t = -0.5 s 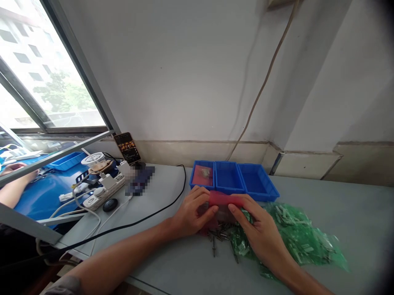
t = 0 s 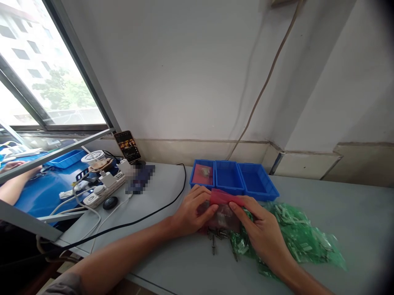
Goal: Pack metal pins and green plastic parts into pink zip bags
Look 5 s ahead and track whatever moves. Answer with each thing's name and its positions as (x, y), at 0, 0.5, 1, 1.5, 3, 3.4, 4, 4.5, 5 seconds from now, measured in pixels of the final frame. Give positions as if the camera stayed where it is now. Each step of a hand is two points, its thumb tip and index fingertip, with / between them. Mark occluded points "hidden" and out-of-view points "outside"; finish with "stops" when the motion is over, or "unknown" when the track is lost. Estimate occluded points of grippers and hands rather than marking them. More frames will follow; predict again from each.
pink zip bag with small parts: (225, 208) (226, 209) (225, 207) (228, 205) (221, 196) (220, 198) (227, 206) (222, 193) (216, 184)
left hand: (216, 206)/(215, 208) (217, 207)/(216, 207) (216, 206)/(215, 203) (205, 190)/(199, 173) (204, 198)/(218, 194) (211, 198)/(214, 198) (213, 211)/(220, 207) (212, 204)/(220, 194) (206, 189)/(212, 187)
right hand: (232, 203)/(225, 203) (231, 203)/(226, 203) (231, 204)/(224, 202) (234, 200)/(227, 198) (233, 198)/(237, 201) (232, 202)/(229, 202) (234, 196)/(234, 195) (234, 195)/(231, 200) (235, 194)/(233, 193)

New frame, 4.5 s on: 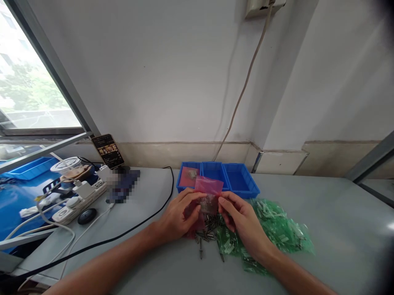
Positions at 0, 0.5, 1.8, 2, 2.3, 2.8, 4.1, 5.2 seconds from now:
pink zip bag with small parts: (207, 195) (202, 186) (190, 176) stops
pink zip bag with small parts: (188, 222) (188, 222) (188, 222) (188, 222) (187, 212) (203, 200) (208, 199) (214, 199)
left hand: (198, 207)/(206, 196) (193, 192)/(198, 189) (188, 186)/(190, 177) (191, 190)/(193, 179) (184, 184)/(190, 180) (194, 199)/(202, 193) (194, 206)/(211, 196) (194, 208)/(209, 197)
right hand: (218, 196)/(217, 201) (219, 195)/(218, 194) (204, 228)/(197, 227) (205, 227)/(193, 221) (210, 216)/(197, 211) (218, 200)/(209, 196) (221, 196)/(221, 202) (222, 194)/(220, 199)

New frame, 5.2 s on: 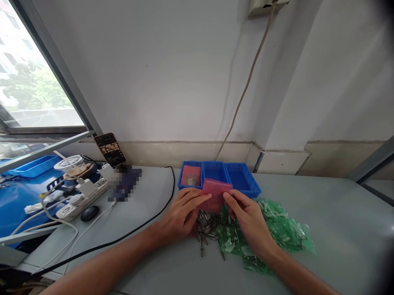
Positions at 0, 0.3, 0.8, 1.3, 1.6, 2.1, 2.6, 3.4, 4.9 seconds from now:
pink zip bag with small parts: (215, 197) (214, 206) (208, 201) (216, 206) (213, 197) (207, 197) (214, 202) (208, 197) (196, 195)
left hand: (195, 206)/(210, 196) (197, 205)/(208, 198) (198, 201)/(201, 204) (200, 215)/(210, 205) (197, 206)/(214, 199) (198, 198)/(199, 199) (203, 216)/(207, 213) (196, 202)/(205, 193) (191, 185)/(194, 183)
right hand: (223, 193)/(221, 198) (219, 196)/(218, 191) (218, 199)/(219, 208) (222, 193)/(219, 200) (221, 195)/(221, 199) (221, 195)/(218, 200) (221, 194)/(224, 202) (220, 199)/(214, 197) (224, 199)/(215, 211)

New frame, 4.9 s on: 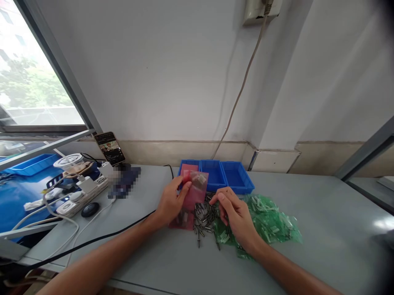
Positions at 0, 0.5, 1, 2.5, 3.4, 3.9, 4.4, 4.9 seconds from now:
pink zip bag with small parts: (194, 190) (189, 172) stops
left hand: (189, 182)/(191, 180) (184, 166)/(187, 163) (188, 171)/(190, 166) (192, 182)/(195, 176) (196, 197)/(194, 193) (196, 203)/(193, 201) (196, 232)/(196, 202) (194, 235)/(193, 203)
right hand: (219, 193)/(211, 205) (227, 189)/(220, 188) (227, 207)/(221, 200) (225, 212)/(220, 209) (225, 213)/(218, 204) (226, 211)/(219, 203) (223, 208)/(218, 202) (223, 207)/(217, 201)

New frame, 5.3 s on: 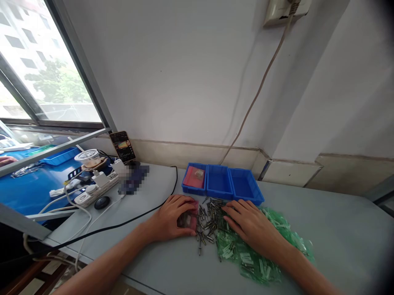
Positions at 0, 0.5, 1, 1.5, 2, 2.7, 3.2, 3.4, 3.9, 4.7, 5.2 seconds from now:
pink zip bag with small parts: (187, 219) (187, 219) (187, 219) (187, 219) (187, 219) (187, 219) (186, 217) (185, 216) (187, 214) (205, 201) (206, 200)
left hand: (196, 238)/(198, 209) (196, 234)/(197, 208) (194, 232)/(194, 204) (194, 225)/(193, 203) (193, 222)/(194, 202) (192, 215)/(192, 201) (192, 212)/(192, 200) (192, 213)/(192, 198) (186, 201)/(191, 200) (201, 201)/(199, 190) (202, 200)/(201, 203)
right hand: (227, 216)/(221, 210) (226, 218)/(220, 211) (224, 219)/(218, 212) (225, 219)/(218, 213) (224, 220)/(218, 214) (224, 220)/(218, 214) (224, 218)/(218, 214) (224, 216)/(218, 212) (225, 219)/(217, 213) (214, 201)/(212, 209) (212, 201)/(209, 204)

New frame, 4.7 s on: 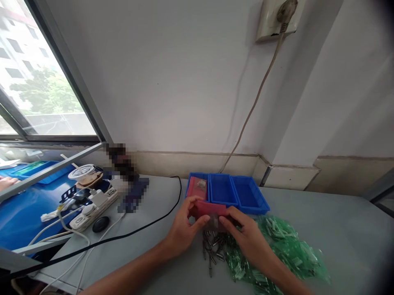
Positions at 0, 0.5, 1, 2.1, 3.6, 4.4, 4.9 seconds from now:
pink zip bag with small parts: (211, 215) (212, 214) (220, 220) (223, 224) (223, 227) (217, 214) (217, 217)
left hand: (208, 216)/(204, 203) (208, 216)/(208, 218) (209, 216)/(212, 209) (207, 222)/(214, 225) (205, 220)/(214, 213) (201, 217)/(213, 209) (207, 216)/(209, 215)
right hand: (221, 215)/(220, 224) (219, 216)/(216, 219) (228, 214)/(235, 217) (230, 213)/(230, 213) (226, 217)/(226, 214) (226, 217)/(226, 217) (226, 219)/(223, 220)

